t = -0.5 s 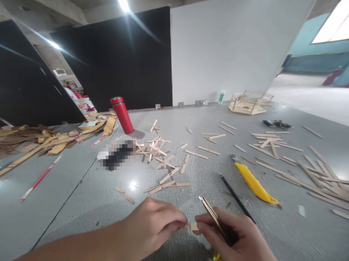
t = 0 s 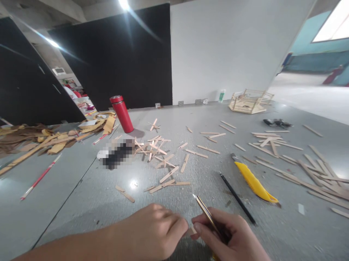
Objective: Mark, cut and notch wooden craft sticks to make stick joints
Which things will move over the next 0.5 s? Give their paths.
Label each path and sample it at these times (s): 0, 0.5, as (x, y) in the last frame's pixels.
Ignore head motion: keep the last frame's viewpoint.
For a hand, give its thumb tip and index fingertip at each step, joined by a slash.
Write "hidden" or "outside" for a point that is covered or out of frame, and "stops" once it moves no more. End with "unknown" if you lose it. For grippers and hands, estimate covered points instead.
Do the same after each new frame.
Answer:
brass-coloured craft knife: (210, 217) (215, 212)
notched wooden craft stick: (190, 232) (185, 225)
left hand: (181, 227)/(180, 237) (174, 208)/(173, 216)
right hand: (192, 220)/(192, 236) (195, 215)/(194, 228)

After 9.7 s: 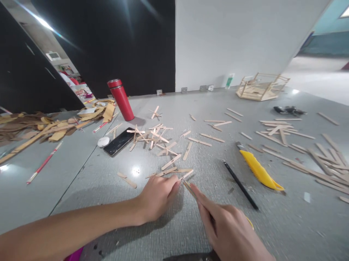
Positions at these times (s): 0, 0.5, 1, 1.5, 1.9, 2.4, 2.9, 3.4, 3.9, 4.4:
brass-coloured craft knife: (191, 191) (191, 186) (189, 183) (191, 180) (188, 183) (188, 185) (187, 183) (188, 183) (189, 184) (186, 181)
right hand: (199, 201)/(190, 184) (208, 205)/(195, 183) (214, 209)/(194, 185) (224, 215)/(193, 182) (220, 218)/(190, 186) (216, 220)/(192, 186) (221, 217)/(190, 185) (220, 220)/(192, 187) (220, 222)/(192, 189) (217, 214)/(190, 185)

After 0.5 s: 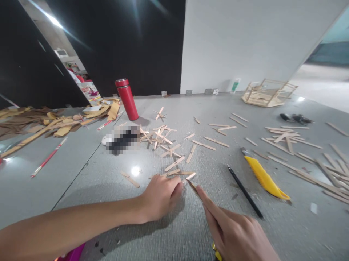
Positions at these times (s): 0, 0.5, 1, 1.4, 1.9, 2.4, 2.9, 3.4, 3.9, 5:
brass-coloured craft knife: (195, 189) (193, 186) (195, 183) (191, 187) (191, 188) (190, 186) (191, 187) (192, 187) (190, 184) (199, 194)
right hand: (212, 210)/(199, 187) (217, 214)/(198, 188) (227, 221)/(198, 186) (223, 224)/(194, 189) (219, 226)/(196, 190) (224, 223)/(195, 188) (223, 226)/(196, 191) (222, 228)/(196, 192) (219, 219)/(194, 188) (204, 198)/(190, 184)

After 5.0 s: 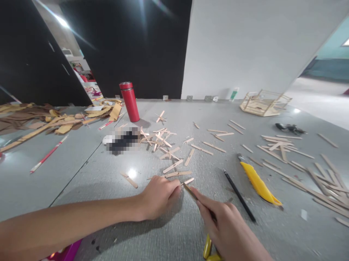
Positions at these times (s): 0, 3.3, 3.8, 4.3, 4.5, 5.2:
brass-coloured craft knife: (195, 196) (200, 213) (195, 201) (210, 203) stops
notched wooden craft stick: (185, 183) (193, 196) (183, 174) (181, 163) (179, 160) (191, 168)
left hand: (178, 188)/(172, 197) (180, 194)/(183, 208) (175, 176)/(177, 182) (174, 169)/(175, 174) (170, 160)/(171, 170) (137, 172)/(138, 164)
right hand: (200, 200)/(187, 187) (199, 217)/(189, 200) (205, 205)/(195, 197) (187, 154)/(182, 158) (187, 147)/(188, 161) (187, 173)/(191, 180)

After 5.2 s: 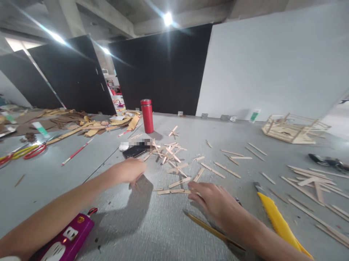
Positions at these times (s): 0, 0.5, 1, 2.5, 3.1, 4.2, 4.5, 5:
notched wooden craft stick: (196, 187) (204, 194) (202, 194) (207, 187) (213, 176) (217, 186) (231, 177) (215, 192)
notched wooden craft stick: (183, 191) (184, 197) (181, 196) (189, 188) (189, 173) (173, 194) (183, 169) (172, 181)
notched wooden craft stick: (170, 191) (172, 201) (170, 199) (163, 215) stops
notched wooden craft stick: hidden hidden hidden (173, 185) (172, 164) (192, 220) (178, 200) (177, 193)
left hand: (143, 182)/(145, 174) (165, 197)/(169, 199) (180, 196)/(178, 198) (166, 184)/(167, 189) (176, 174)/(173, 177) (192, 200)/(190, 199) (179, 181)/(178, 171) (179, 188)/(166, 157)
right hand: (192, 192)/(196, 201) (198, 202)/(207, 208) (192, 207)/(198, 214) (200, 189)/(204, 195) (197, 179)/(200, 185) (196, 180)/(196, 189) (204, 172)/(206, 179) (190, 184)/(195, 196)

